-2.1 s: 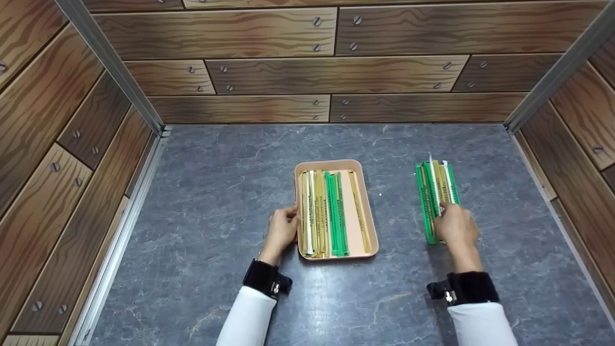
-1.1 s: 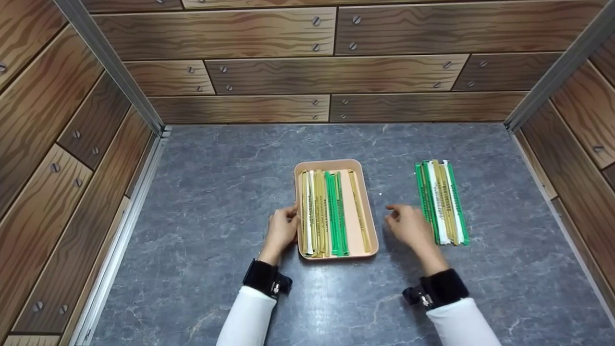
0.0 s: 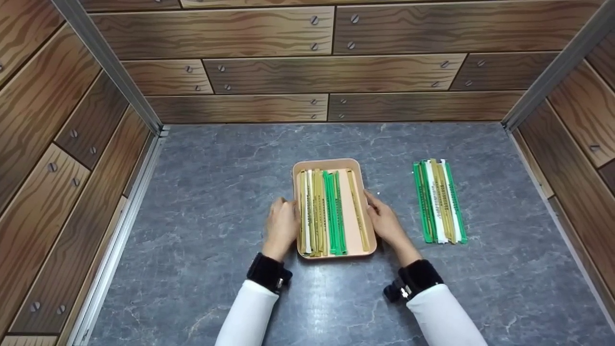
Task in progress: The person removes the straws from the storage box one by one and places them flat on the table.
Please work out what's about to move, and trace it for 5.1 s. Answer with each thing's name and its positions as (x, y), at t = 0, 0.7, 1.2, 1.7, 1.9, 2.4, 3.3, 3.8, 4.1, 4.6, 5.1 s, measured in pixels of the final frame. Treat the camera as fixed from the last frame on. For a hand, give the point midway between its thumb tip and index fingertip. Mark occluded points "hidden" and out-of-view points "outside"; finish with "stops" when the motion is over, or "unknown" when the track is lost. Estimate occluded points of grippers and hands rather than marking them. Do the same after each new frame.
white wrapped straw: (308, 211) (309, 203) (310, 203) (312, 199) (304, 198) (244, 206) (223, 210) stops
left hand: (308, 209) (319, 219) (322, 224) (319, 213) (310, 208) (257, 219) (238, 216) (314, 215) (323, 223) (322, 222) (320, 215)

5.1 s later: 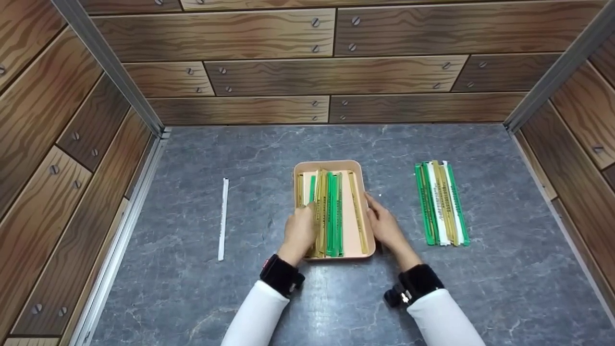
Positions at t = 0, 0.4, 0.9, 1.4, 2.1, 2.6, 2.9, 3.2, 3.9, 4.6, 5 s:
gold wrapped straw: (316, 204) (299, 197) (240, 201) (216, 213) (222, 212) stops
white wrapped straw: hidden hidden (314, 209) (314, 209) (314, 209) (314, 209) (315, 205) (315, 200) (315, 200) (294, 192) (249, 201)
left hand: (321, 217) (305, 215) (249, 216) (226, 228) (230, 225) (282, 210) (318, 219) (323, 226) (323, 225) (302, 211) (261, 219)

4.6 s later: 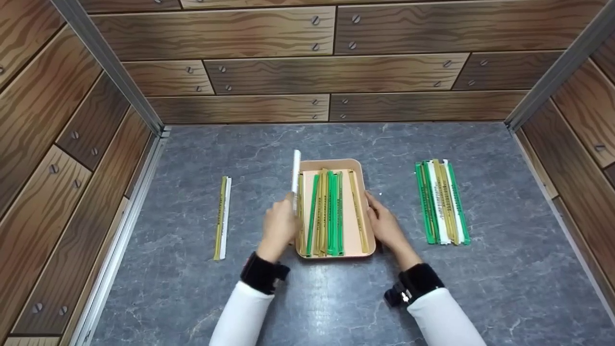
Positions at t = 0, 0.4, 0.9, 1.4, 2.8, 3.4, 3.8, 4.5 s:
white wrapped straw: (294, 191) (249, 200) (232, 208) (233, 208) stops
gold wrapped straw: (301, 211) (301, 211) (301, 211) (301, 211) (313, 202) (313, 203) (315, 203) (279, 187)
left hand: (302, 210) (262, 219) (243, 226) (244, 224) (325, 222) (324, 220) (324, 222) (293, 202)

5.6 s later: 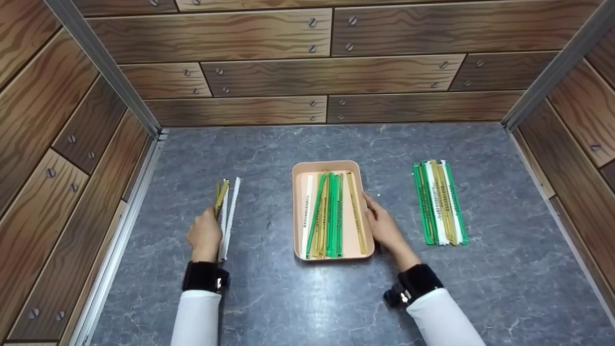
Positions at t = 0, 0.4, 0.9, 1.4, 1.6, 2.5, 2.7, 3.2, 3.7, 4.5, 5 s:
white wrapped straw: (307, 212) (307, 212) (307, 212) (307, 212) (307, 212) (312, 203) (314, 203) (323, 201) (299, 194) (249, 215) (237, 207)
left hand: (227, 217) (222, 225) (221, 226) (235, 222) (257, 218) (321, 220) (323, 218) (321, 214) (302, 203) (255, 220) (245, 224)

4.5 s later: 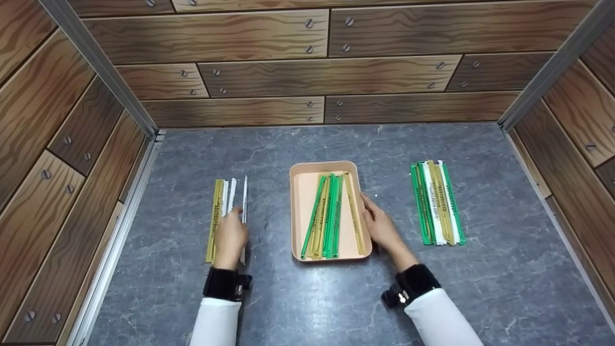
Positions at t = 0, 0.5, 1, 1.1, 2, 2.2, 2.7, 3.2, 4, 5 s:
white wrapped straw: (244, 216) (232, 208) (230, 207) (228, 219) stops
green wrapped straw: (312, 216) (312, 216) (312, 216) (312, 216) (318, 207) (317, 207) (317, 206) (292, 201) (233, 212) (234, 206)
left hand: (252, 221) (242, 225) (238, 224) (244, 222) (321, 227) (322, 226) (321, 227) (301, 208) (244, 221) (252, 225)

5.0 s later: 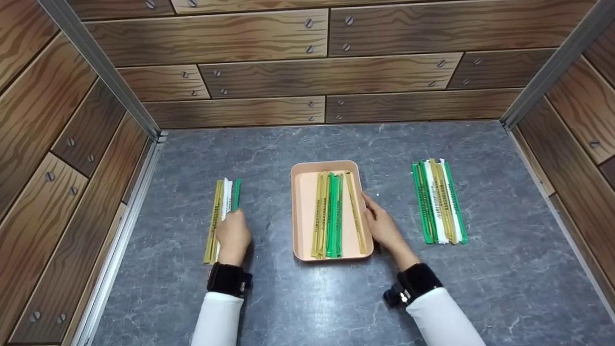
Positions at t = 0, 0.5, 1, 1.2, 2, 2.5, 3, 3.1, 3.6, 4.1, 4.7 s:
green wrapped straw: (235, 207) (235, 219) stops
gold wrapped straw: (316, 214) (316, 214) (318, 205) (318, 205) (319, 206) (318, 205) (301, 199) (289, 197) (224, 210) (230, 215) (232, 220)
left hand: (253, 225) (320, 219) (324, 225) (325, 224) (325, 225) (323, 224) (308, 215) (296, 215) (238, 221) (241, 227) (285, 224)

